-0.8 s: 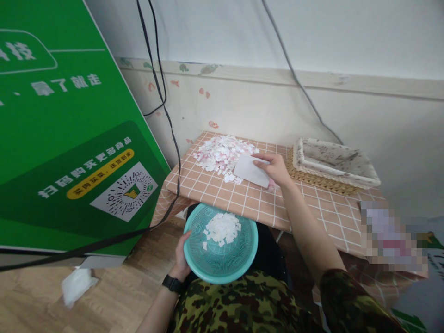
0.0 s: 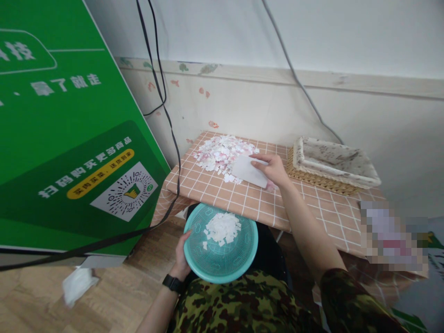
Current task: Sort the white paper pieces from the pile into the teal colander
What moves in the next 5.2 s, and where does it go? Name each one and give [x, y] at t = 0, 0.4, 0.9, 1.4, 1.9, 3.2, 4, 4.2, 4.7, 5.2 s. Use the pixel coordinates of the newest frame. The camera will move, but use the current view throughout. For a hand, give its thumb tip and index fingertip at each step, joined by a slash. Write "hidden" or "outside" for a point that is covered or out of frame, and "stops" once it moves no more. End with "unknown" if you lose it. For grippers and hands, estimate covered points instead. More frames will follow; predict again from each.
teal plastic colander: [221, 243] [221, 243] [221, 243] [221, 243] [220, 242] [220, 242] [228, 252] [228, 252] [227, 250] [225, 250]
white plastic scraper card: [250, 171] [254, 173] [260, 174] [260, 173] [264, 173] [252, 201] [261, 206] [261, 208] [254, 202] [254, 196]
small bunch of white paper pieces: [237, 180] [237, 180] [238, 182] [241, 184] [241, 184] [238, 200] [234, 204] [234, 204] hidden hidden
right hand: [255, 162]/[251, 157] [257, 163]/[253, 158] [260, 163]/[257, 158] [262, 164]/[258, 159] [269, 165]/[265, 159] [265, 209]/[257, 197] [265, 211]/[260, 206] [264, 212]/[259, 206] [258, 208]/[255, 202] [257, 202]/[254, 196]

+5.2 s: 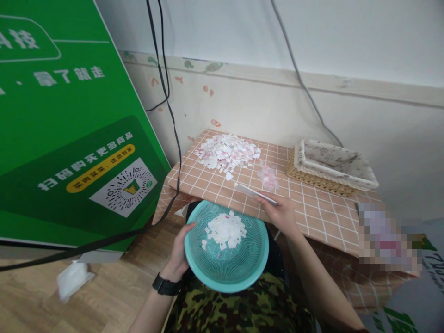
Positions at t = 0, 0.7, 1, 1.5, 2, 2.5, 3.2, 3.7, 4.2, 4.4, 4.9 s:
white plastic scraper card: [256, 194] [251, 194] [241, 171] [238, 180] [247, 183] [253, 180] [240, 191] [243, 186] [243, 188] [239, 190] [245, 182]
small bunch of white paper pieces: [229, 176] [229, 176] [228, 175] [224, 184] [223, 186] [223, 186] [223, 186] [224, 186] [222, 185] [223, 184] [226, 185]
right hand: [259, 200]/[256, 194] [253, 196]/[248, 193] [244, 174]/[239, 170] [242, 182]/[237, 179] [250, 180]/[248, 179] [256, 180]/[256, 175] [246, 190]/[243, 188] [247, 185]/[245, 182] [247, 186]/[245, 185] [244, 189]/[241, 187] [249, 183]/[247, 180]

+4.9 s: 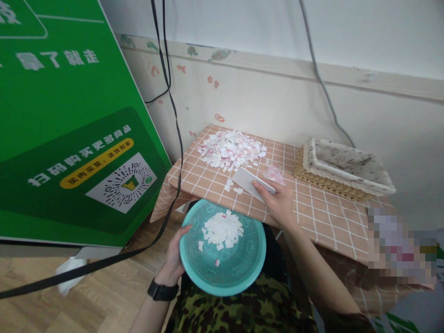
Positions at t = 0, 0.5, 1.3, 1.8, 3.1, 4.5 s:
white plastic scraper card: [252, 184] [246, 194] [249, 180] [247, 179] [251, 202] [254, 182]
small bunch of white paper pieces: [232, 187] [228, 187] [233, 186] [233, 186] [231, 196] hidden
right hand: [257, 186]/[254, 182] [252, 196]/[246, 192] [254, 180]/[251, 177] [251, 179]/[247, 176] [256, 209]/[251, 202] [257, 187]/[253, 180]

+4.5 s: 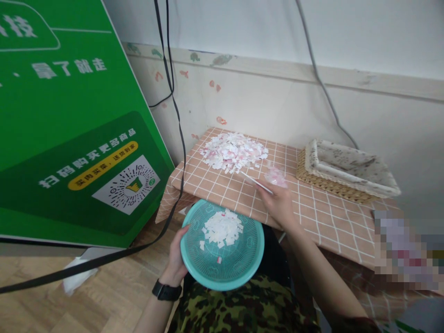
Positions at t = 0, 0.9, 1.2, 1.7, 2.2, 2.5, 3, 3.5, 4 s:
white plastic scraper card: [255, 183] [261, 175] [261, 171] [254, 168] [256, 174] [261, 175] [254, 186] [240, 192] [252, 188]
left hand: [192, 229]/[197, 227] [195, 231]/[199, 229] [200, 232]/[204, 231] stops
right hand: [259, 189]/[255, 181] [266, 180]/[263, 175] [264, 172]/[261, 167] [257, 170]/[255, 166] [259, 177]/[256, 173] [264, 180]/[261, 174] [258, 189]/[254, 184] [248, 203]/[239, 191] [260, 199]/[252, 186]

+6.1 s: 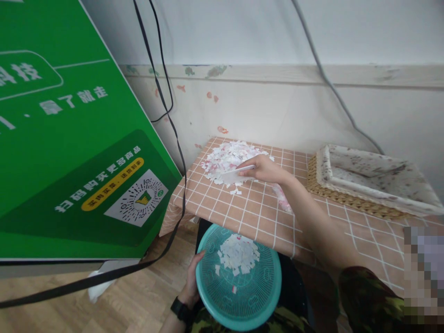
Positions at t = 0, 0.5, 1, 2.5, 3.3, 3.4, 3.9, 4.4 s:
teal plastic colander: [239, 276] [246, 275] [251, 276] [249, 274] [248, 274] [248, 275] [233, 271] [226, 268]
white plastic scraper card: [233, 175] [237, 175] [235, 177] [247, 174] [239, 178] [237, 179] [254, 190] [259, 217]
small bunch of white paper pieces: [236, 191] [236, 191] [236, 191] [236, 191] [236, 191] [236, 191] [235, 196] [234, 209]
left hand: [206, 252]/[213, 254] [211, 249]/[219, 251] [214, 251]/[220, 252] [215, 249]/[220, 251] [215, 250]/[220, 253] [214, 250]/[219, 254] [201, 247]/[207, 248] [193, 242]/[201, 242]
right hand: [243, 173]/[237, 172] [243, 172]/[238, 170] [240, 176]/[234, 174] [252, 173]/[246, 171] [245, 180]/[237, 176] [243, 182]/[234, 177] [260, 194]/[254, 187] [262, 219]/[255, 212]

